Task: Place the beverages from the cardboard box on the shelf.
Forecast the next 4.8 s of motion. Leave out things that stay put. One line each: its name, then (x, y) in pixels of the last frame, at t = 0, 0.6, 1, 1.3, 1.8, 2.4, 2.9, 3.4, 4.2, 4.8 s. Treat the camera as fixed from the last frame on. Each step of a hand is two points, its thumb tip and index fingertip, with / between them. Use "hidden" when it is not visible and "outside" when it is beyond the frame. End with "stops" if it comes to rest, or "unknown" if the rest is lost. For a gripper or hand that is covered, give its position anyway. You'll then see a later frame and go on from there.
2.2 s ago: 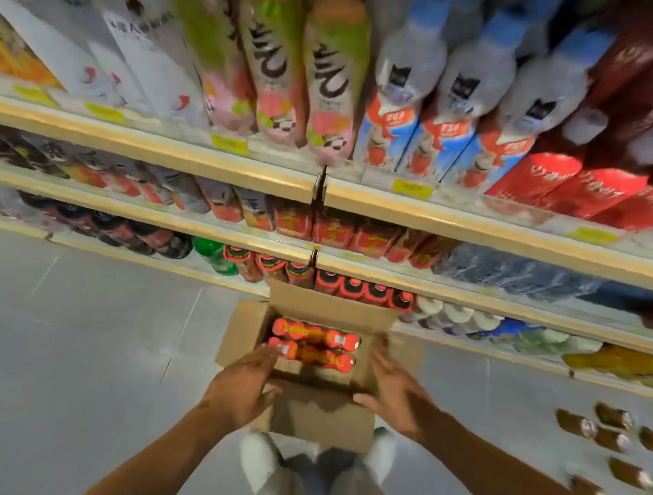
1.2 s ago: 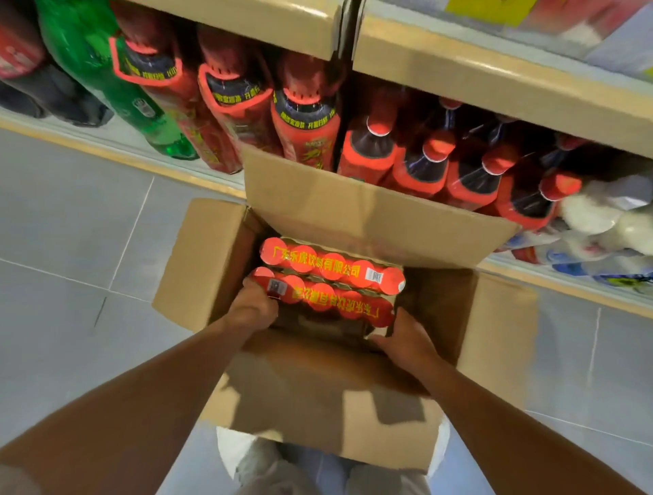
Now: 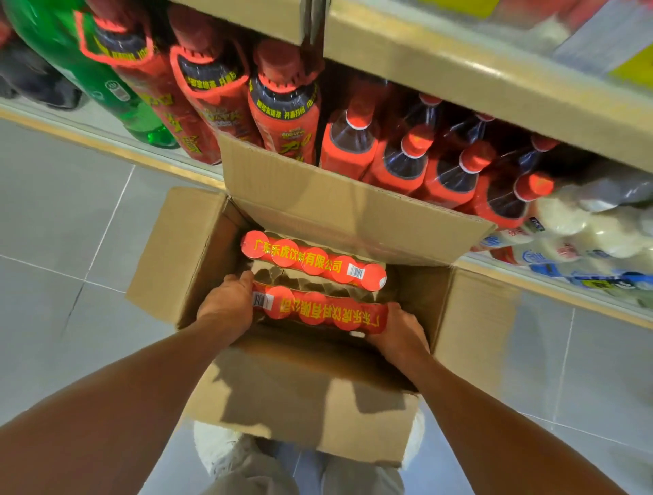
red shrink-wrapped pack of cans: (319, 309) (338, 328) hidden hidden hidden hidden hidden hidden hidden hidden
left hand: (250, 304)/(248, 278) (124, 342)/(116, 271) unknown
right hand: (359, 331)/(381, 311) (484, 376)/(499, 336) unknown

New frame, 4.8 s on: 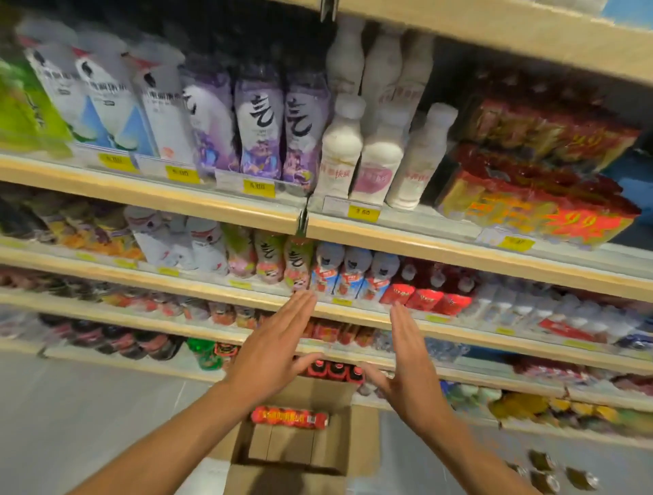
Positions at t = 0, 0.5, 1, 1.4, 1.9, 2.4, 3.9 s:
red shrink-wrapped pack of cans: (290, 418) (290, 418) (290, 418) (290, 419) (291, 422) (300, 410) (589, 235)
left hand: (326, 354)/(313, 292) (273, 425)/(268, 388) (266, 434)/(266, 406) (262, 420)/(267, 405) (256, 429)/(262, 410) (261, 409)/(264, 393) (489, 226)/(494, 173)
right hand: (357, 360)/(392, 303) (320, 412)/(331, 389) (316, 447)/(324, 420) (312, 431)/(321, 412) (314, 433)/(320, 417) (327, 422)/(335, 409) (637, 281)/outside

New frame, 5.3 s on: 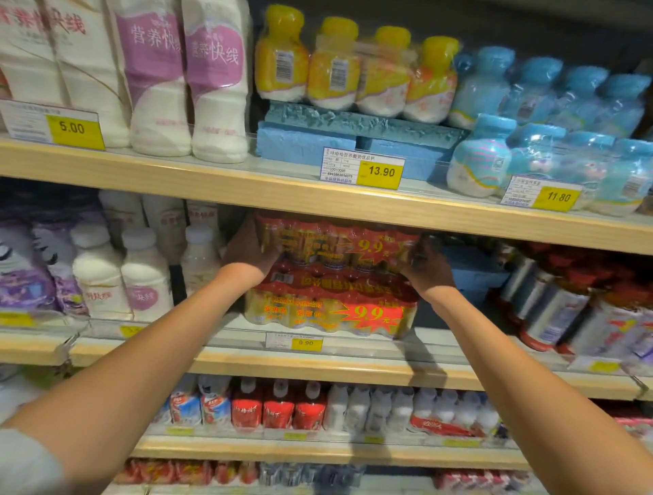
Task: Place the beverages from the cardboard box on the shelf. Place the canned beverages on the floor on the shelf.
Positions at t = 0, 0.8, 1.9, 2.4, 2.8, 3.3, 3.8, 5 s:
gold drink can: hidden hidden outside outside outside outside outside (645, 432)
left hand: (285, 244)/(261, 216) (319, 420)/(309, 329) outside outside outside outside outside outside
right hand: (388, 261)/(410, 244) (400, 407)/(460, 343) outside outside outside outside outside outside

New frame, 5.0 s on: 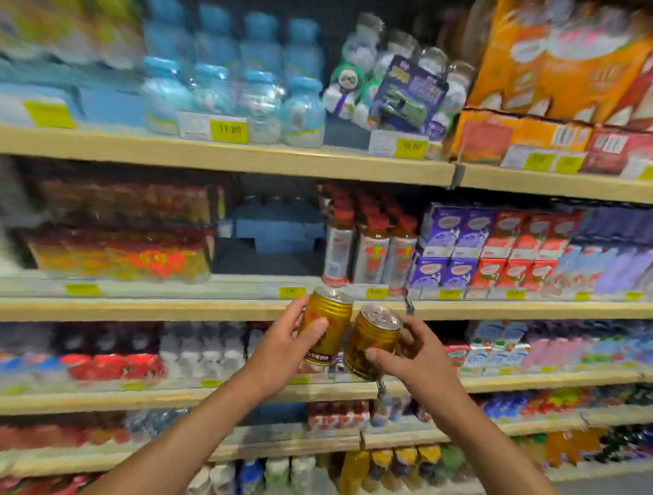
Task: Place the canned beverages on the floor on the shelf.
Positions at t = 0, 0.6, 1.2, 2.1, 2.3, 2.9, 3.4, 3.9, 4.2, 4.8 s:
gold drink can: (325, 325) (255, 247) (264, 192) stops
gold drink can: (371, 340) (290, 250) (293, 193) stops
left hand: (322, 326)/(324, 304) (258, 248)/(249, 227) (268, 199)/(261, 186) (271, 202)/(264, 197) (269, 205)/(245, 183) (311, 253)/(269, 219) (491, 364)/(453, 317) (481, 475)/(461, 427) outside/(423, 476) outside
right hand: (366, 355)/(382, 323) (277, 253)/(284, 237) (277, 194)/(295, 182) (278, 200)/(289, 196) (276, 205)/(297, 196) (315, 255)/(346, 223) (493, 367)/(525, 338) (507, 490)/(544, 489) outside outside

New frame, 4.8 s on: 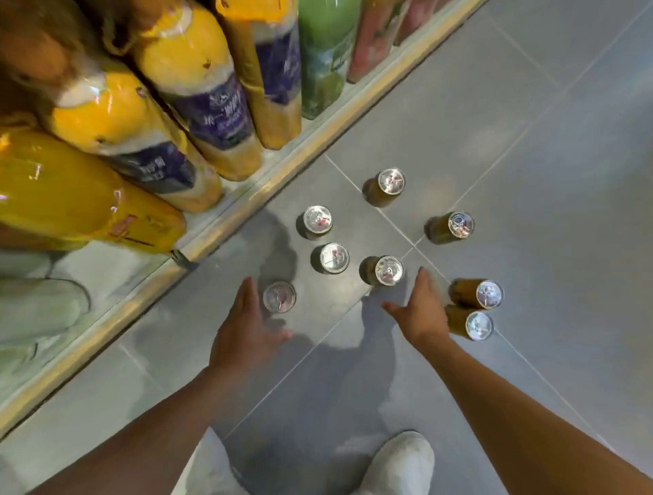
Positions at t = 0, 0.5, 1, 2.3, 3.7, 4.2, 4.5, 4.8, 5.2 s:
gold drink can: (279, 297) (282, 297) (266, 294) hidden hidden hidden hidden hidden hidden
gold drink can: (383, 270) (378, 269) (421, 274) hidden hidden hidden hidden hidden hidden
left hand: (300, 326)/(248, 273) (293, 314)/(280, 274) (282, 319)/(265, 265) unknown
right hand: (384, 304)/(417, 273) (367, 283)/(384, 259) (400, 282)/(421, 262) unknown

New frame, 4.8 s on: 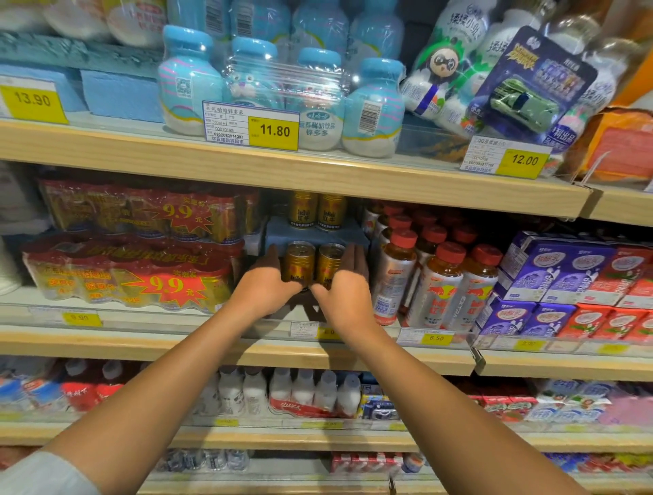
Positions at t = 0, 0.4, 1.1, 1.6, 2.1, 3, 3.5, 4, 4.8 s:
gold drink can: outside outside outside outside outside outside outside outside (321, 292)
gold drink can: outside outside outside outside outside outside outside outside (460, 331)
left hand: (304, 281)/(272, 240) (335, 315)/(289, 257) outside/(541, 474) outside outside outside outside outside (336, 301)/(320, 261)
right hand: (312, 282)/(351, 247) (330, 316)/(383, 257) outside outside outside outside outside outside (450, 342)/(460, 296)

